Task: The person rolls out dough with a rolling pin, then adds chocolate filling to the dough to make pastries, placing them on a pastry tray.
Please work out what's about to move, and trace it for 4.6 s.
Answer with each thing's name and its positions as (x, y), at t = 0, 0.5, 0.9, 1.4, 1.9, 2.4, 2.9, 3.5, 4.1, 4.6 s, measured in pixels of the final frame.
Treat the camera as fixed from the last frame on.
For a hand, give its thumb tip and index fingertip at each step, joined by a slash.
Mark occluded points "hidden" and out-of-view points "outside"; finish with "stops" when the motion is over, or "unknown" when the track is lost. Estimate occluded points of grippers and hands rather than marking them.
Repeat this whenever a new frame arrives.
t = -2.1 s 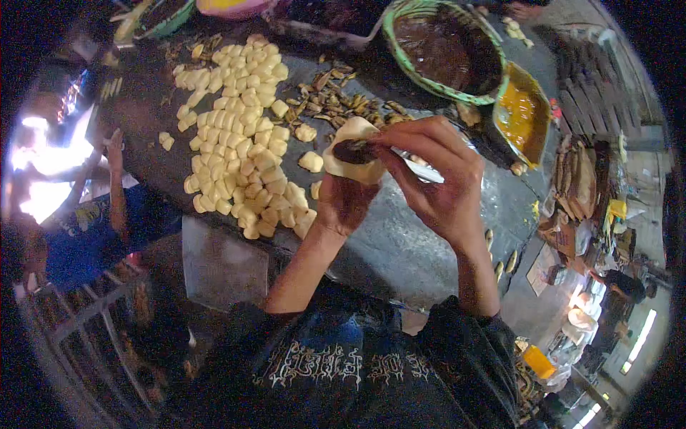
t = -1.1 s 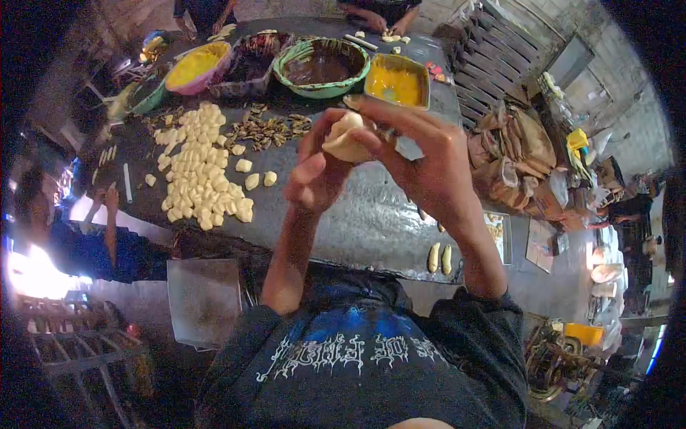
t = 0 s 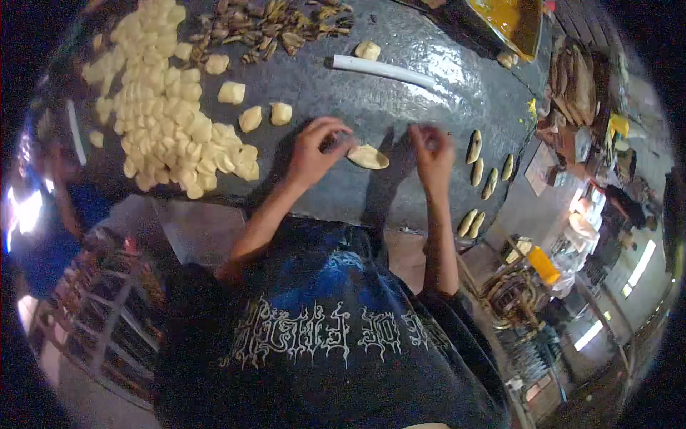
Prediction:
white rolling pin: (383, 71) (366, 136) (372, 149) (373, 99) (379, 69) stops
pale pastry dough piece: (368, 158) (368, 158) (365, 161) (365, 144) (362, 138) (366, 128) (367, 111) (503, 140) stops
pale pastry dough piece: (281, 113) (281, 113) (281, 113) (281, 113) (281, 113) (281, 113) (281, 113) (281, 113) (281, 113) (283, 99)
left hand: (350, 144)/(347, 131) (348, 165)/(336, 139) (356, 155)/(349, 127) (365, 54)/(349, 19) (355, 156)/(359, 137) (368, 163)/(360, 131) (351, 118)/(340, 88) (342, 190)/(343, 178) (266, 161)/(265, 150) (240, 124)/(232, 113)
right hand: (405, 136)/(418, 124) (399, 167)/(393, 150) (383, 167)/(386, 142) (404, 71)/(426, 44) (380, 162)/(380, 144) (367, 159)/(376, 129) (379, 124)/(377, 102) (494, 148)/(500, 154) (315, 137)/(311, 113) (290, 113)/(271, 93)

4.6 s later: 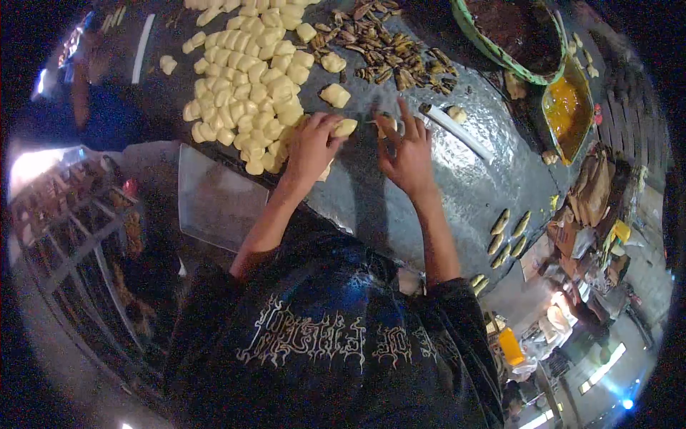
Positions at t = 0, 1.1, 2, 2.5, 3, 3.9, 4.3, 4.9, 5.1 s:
pale pastry dough piece: (386, 125) (481, 309) (536, 197) (552, 126) (497, 234) (389, 103) (355, 88) (370, 107) (410, 149)
pale pastry dough piece: (343, 128) (435, 242) (377, 134) (372, 119) (344, 99) stops
brown banana slice: hidden hidden hidden hidden hidden hidden hidden (401, 33) (456, 147)
left hand: (341, 128)/(339, 115) (490, 307)/(518, 292) (387, 143)/(390, 119) (425, 170)/(423, 148) (460, 246)/(465, 235) (364, 102)/(374, 82) (335, 86)/(351, 75) (336, 121)/(359, 98) (365, 163)/(397, 137)
right hand: (388, 141)/(383, 117) (509, 325)/(497, 319) (469, 36)/(472, 39) (584, 144)/(556, 109) (517, 251)/(493, 236) (412, 134)/(412, 119) (416, 43)/(417, 36) (397, 35)/(400, 30) (461, 168)/(466, 142)

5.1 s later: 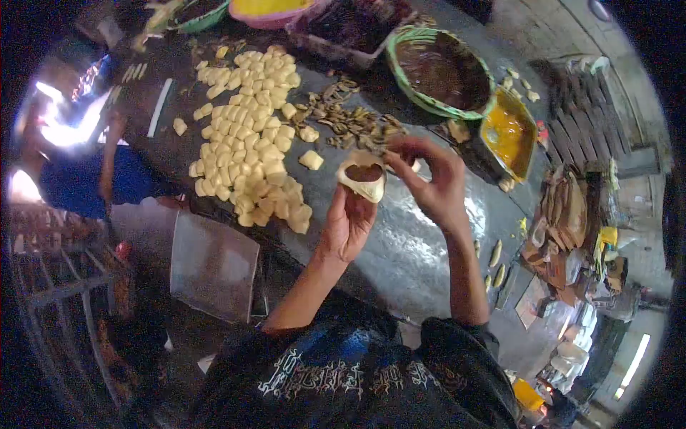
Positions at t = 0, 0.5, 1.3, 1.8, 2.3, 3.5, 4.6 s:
white rolling pin: (413, 179) (413, 179) (413, 179) (413, 179) (413, 177) (396, 214) (400, 218)
pale pastry dough piece: (362, 176) (487, 299) (407, 208) (385, 246) (383, 249) (388, 230) (386, 238)
pale pastry dough piece: (311, 160) (311, 160) (311, 160) (311, 160) (353, 175) (330, 175) (330, 175)
brown banana slice: (383, 150) (491, 309) hidden hidden hidden hidden hidden
left hand: (330, 188)/(351, 168) (450, 285)/(482, 266) (407, 216)/(406, 209) (382, 242)/(385, 221) (364, 202)/(367, 196) (395, 173)/(395, 149) (376, 259)/(385, 250)
right hand: (390, 163)/(389, 146) (494, 329)/(505, 328) (421, 218)/(426, 209) (397, 246)/(412, 245) (427, 201)/(430, 186) (418, 203)/(436, 189) (402, 267)/(397, 254)

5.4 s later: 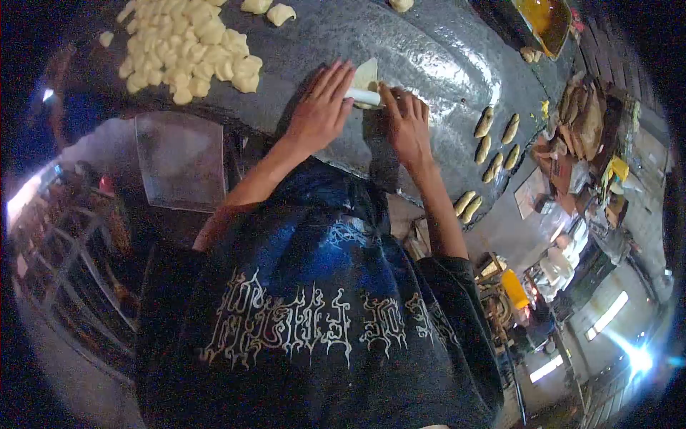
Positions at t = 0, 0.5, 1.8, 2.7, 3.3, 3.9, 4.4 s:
white rolling pin: (366, 97) (368, 78) (419, 6) stops
pale pastry dough piece: (366, 85) (368, 86) (366, 75) (372, 43) (420, 89) (506, 106) (506, 106)
left hand: (351, 99)/(352, 69) (354, 55)/(345, 29) (354, 95)/(357, 80) (379, 36)/(361, 4) (326, 82)/(319, 55) (284, 83)/(267, 57) (232, 18)/(232, 3)
right hand: (391, 114)/(384, 84) (385, 71)/(402, 42) (365, 107)/(368, 84) (380, 40)/(408, 16) (431, 90)/(434, 93) (526, 127)/(538, 130) (275, 18)/outside

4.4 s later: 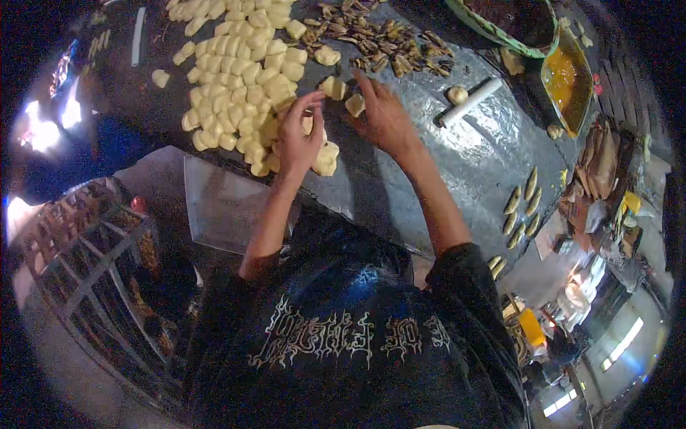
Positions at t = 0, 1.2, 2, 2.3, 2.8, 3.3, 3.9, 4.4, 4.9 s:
pale pastry dough piece: (355, 104) (474, 243) (583, 96) (532, 45) (484, 12) (487, 147) (448, 198) (352, 90) (323, 66)
left hand: (318, 109)/(318, 92) (455, 283)/(457, 250) (480, 127)/(471, 58) (347, 62)/(350, 44) (347, 60)/(352, 50) (466, 162)/(472, 156) (420, 215)/(436, 199) (339, 100)/(339, 76) (289, 63)/(317, 48)
right hand: (355, 111)/(358, 80) (473, 261)/(481, 248) (603, 113)/(579, 80) (508, 5)/(512, 9) outside (530, 191)/(487, 158) (470, 236)/(460, 222) (420, 38)/(415, 39) (372, 17)/(365, 10)

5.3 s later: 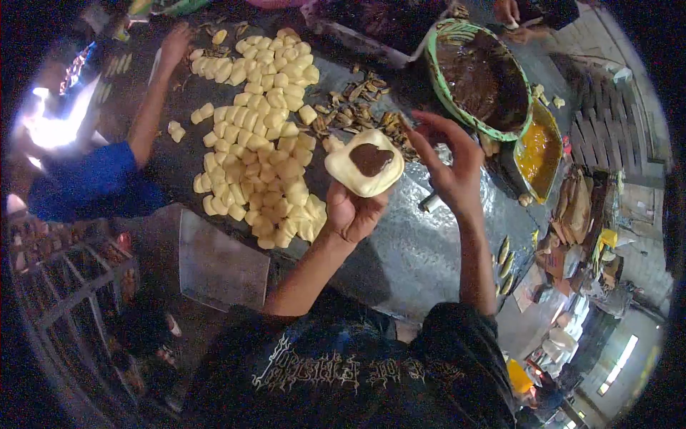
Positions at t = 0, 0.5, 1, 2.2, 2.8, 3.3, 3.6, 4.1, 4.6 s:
white rolling pin: (447, 191) (447, 191) (447, 191) (447, 191) (455, 195) (405, 269) (408, 274) (409, 248) (408, 244)
pale pastry dough piece: (366, 163) (474, 302) (493, 420) (402, 266) (399, 267) (399, 267) (395, 265) (398, 257) (399, 254)
brown banana slice: (406, 121) (486, 367) hidden hidden hidden hidden hidden hidden hidden
left hand: (327, 163)/(365, 140) (454, 326)/(495, 297) outside/(513, 423) (403, 260)/(405, 246) (382, 266)/(384, 260) (400, 276)/(400, 258) (398, 263)/(402, 242) (412, 224)/(419, 200) (399, 283)/(413, 270)
right hand: (414, 137)/(416, 121) (483, 370)/(497, 377) outside (430, 258)/(444, 248) (464, 205)/(462, 189) (416, 278)/(412, 263) (403, 279)/(414, 260) (422, 241)/(441, 221) (420, 243)/(439, 220)

